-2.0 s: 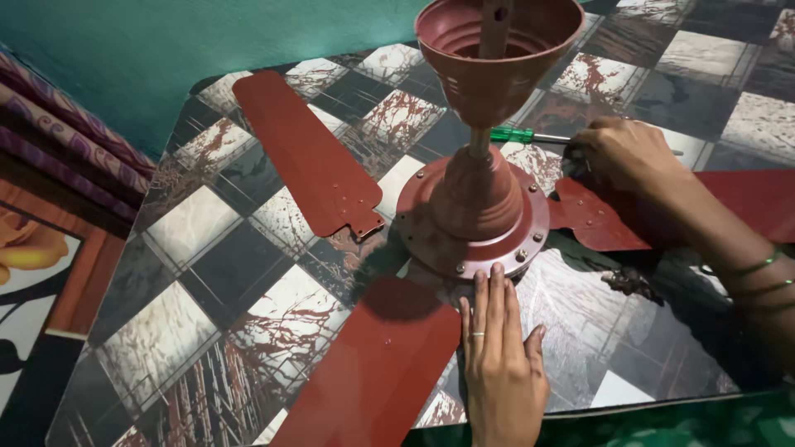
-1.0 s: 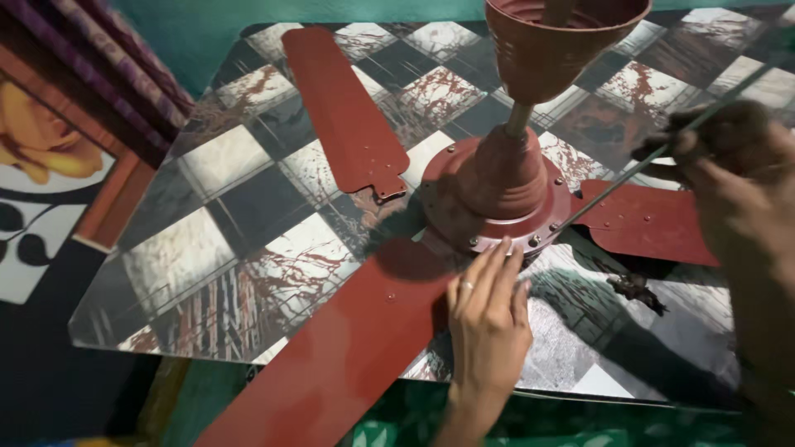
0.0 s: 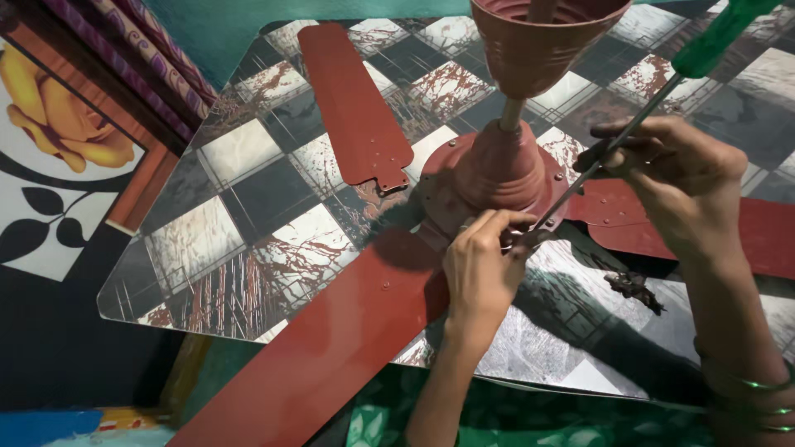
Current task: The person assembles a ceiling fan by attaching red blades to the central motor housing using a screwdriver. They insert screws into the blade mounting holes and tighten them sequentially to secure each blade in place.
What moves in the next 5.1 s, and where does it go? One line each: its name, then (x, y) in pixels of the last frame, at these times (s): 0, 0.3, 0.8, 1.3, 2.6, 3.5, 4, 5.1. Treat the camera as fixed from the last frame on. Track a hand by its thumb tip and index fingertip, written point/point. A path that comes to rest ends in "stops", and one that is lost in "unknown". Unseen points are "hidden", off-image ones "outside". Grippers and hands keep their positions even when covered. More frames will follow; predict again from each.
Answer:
green-handled screwdriver: (651, 106) (630, 109) (604, 110) (642, 108) (674, 122) (674, 122) (671, 115) (677, 127)
left hand: (524, 241)/(530, 219) (528, 223)/(528, 217) (513, 240)/(531, 213) (509, 261)/(517, 227) (516, 250)/(516, 224) (518, 258)/(517, 226) stops
right hand: (612, 160)/(616, 131) (597, 157)/(599, 143) (576, 161)/(578, 146) (591, 161)/(606, 150) (611, 171)/(619, 161) (626, 164)/(608, 136) (622, 177)/(609, 152) (621, 171)/(623, 145)

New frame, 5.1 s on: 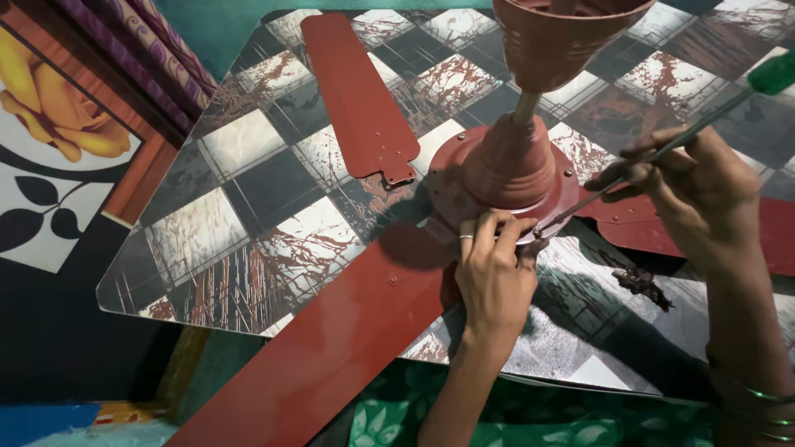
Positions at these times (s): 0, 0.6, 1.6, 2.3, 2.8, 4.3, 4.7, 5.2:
green-handled screwdriver: (703, 122) (667, 122) hidden (626, 155) (628, 170) stops
red ceiling fan with two attached blades: (504, 185) (504, 185) (504, 185) (504, 185) (504, 185) (504, 185) (512, 195) (502, 204)
left hand: (526, 254)/(530, 223) (533, 244)/(533, 223) (537, 248)/(539, 220) (544, 251)/(545, 223) (542, 250)/(542, 221) (557, 259)/(534, 218) (547, 262)/(473, 215) (464, 310)/(383, 236)
right hand: (639, 166)/(643, 139) (615, 178)/(609, 153) unknown

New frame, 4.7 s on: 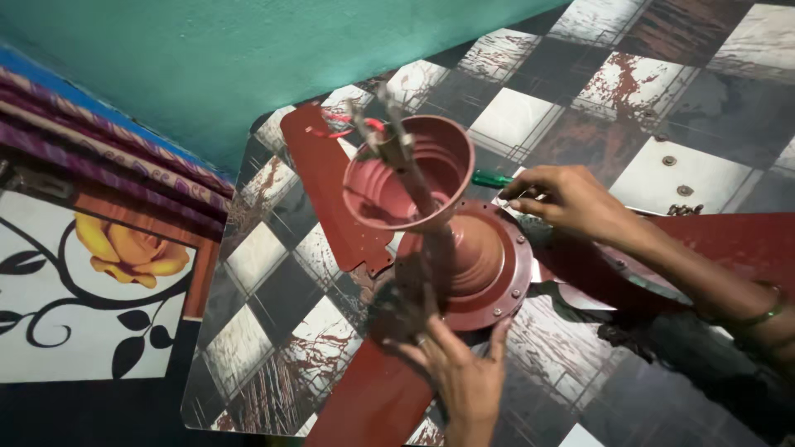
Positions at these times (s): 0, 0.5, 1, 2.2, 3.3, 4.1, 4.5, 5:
left hand: (508, 322)/(424, 302) (451, 374)/(364, 328) (454, 376)/(372, 321) (441, 384)/(358, 335) (399, 371)/(358, 289) (501, 282)/(426, 245) (508, 290)/(449, 253) (495, 295)/(467, 288)
right hand: (516, 205)/(508, 192) (598, 208)/(608, 203) (580, 212)/(601, 213) (520, 201)/(527, 206) (502, 217)/(511, 216) (603, 227)/(615, 225) (624, 236)/(635, 239) (630, 242)/(645, 243)

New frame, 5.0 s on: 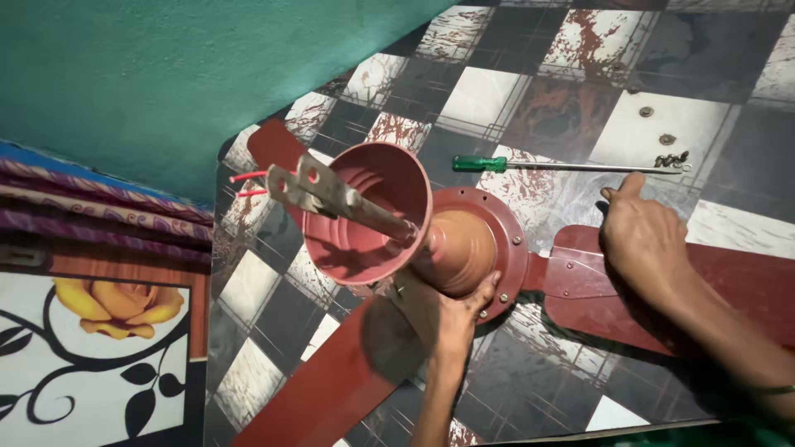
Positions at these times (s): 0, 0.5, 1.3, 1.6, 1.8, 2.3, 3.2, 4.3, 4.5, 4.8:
left hand: (487, 279)/(458, 276) (480, 276)/(417, 243) (556, 339)/(512, 311) (553, 330)/(519, 317) (551, 333)/(520, 327) (506, 345)/(488, 339) (408, 282)/(388, 254) (530, 290)/(528, 253) stops
right hand: (614, 201)/(630, 198) (605, 207)/(623, 211) (596, 224)/(609, 228) (575, 230)/(576, 223) (538, 217)/(529, 200) (495, 209)/(486, 198) (503, 206)/(481, 200) (487, 213)/(491, 198) (486, 214)/(495, 197) (503, 216)/(484, 207)

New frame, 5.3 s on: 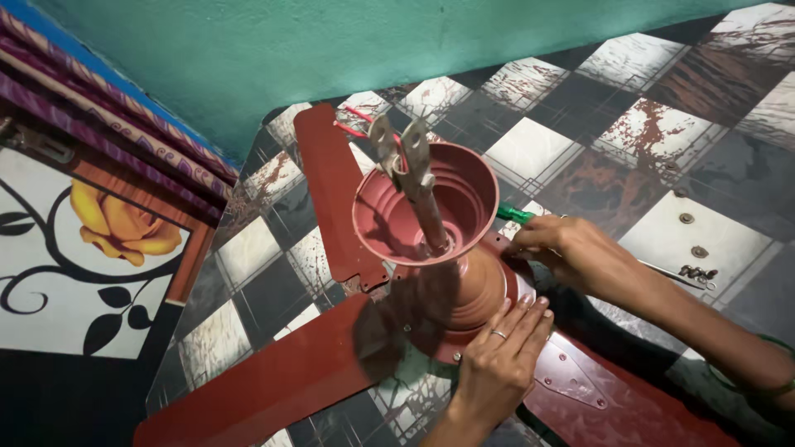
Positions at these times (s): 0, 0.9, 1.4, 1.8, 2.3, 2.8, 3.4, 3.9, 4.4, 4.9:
green-handled screwdriver: (591, 246) (591, 246) (591, 246) (591, 246) (591, 246) (591, 244) (581, 170) (605, 131) stops
right hand: (525, 257)/(508, 244) (514, 258)/(509, 245) (580, 241)/(587, 226) (510, 256)/(513, 237) (520, 261)/(510, 248) (557, 236)/(564, 214) (589, 188)/(582, 185) (590, 161)/(580, 151) stops

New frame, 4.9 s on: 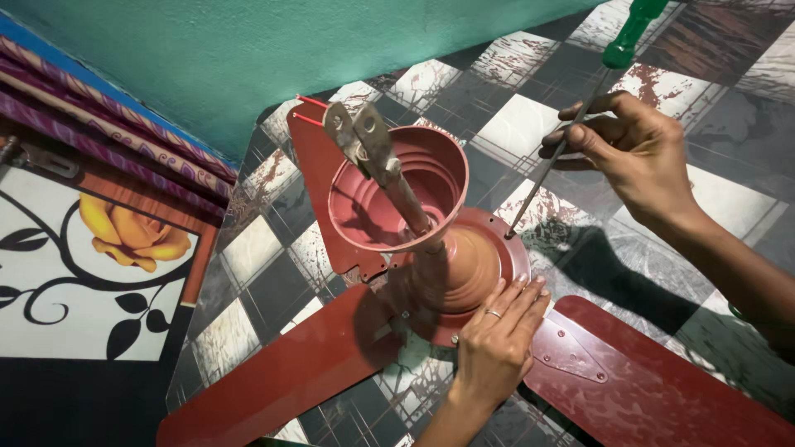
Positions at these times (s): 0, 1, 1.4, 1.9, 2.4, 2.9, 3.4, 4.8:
green-handled screwdriver: (590, 99) (579, 101) (576, 108) (574, 106) (587, 104) (585, 106) (581, 106) (605, 95)
left hand: (526, 328)/(544, 289) (527, 328)/(544, 288) (523, 328)/(542, 288) (524, 331)/(542, 290) (522, 331)/(542, 292) (521, 329)/(543, 294) (525, 306)/(544, 266) (504, 220)/(504, 224)
right hand: (574, 129)/(567, 116) (567, 135)/(554, 110) (559, 146)/(557, 124) (570, 138)/(554, 106) (579, 142)/(576, 120) (578, 142)/(580, 110) (568, 144)/(561, 115) (578, 130)/(573, 99)

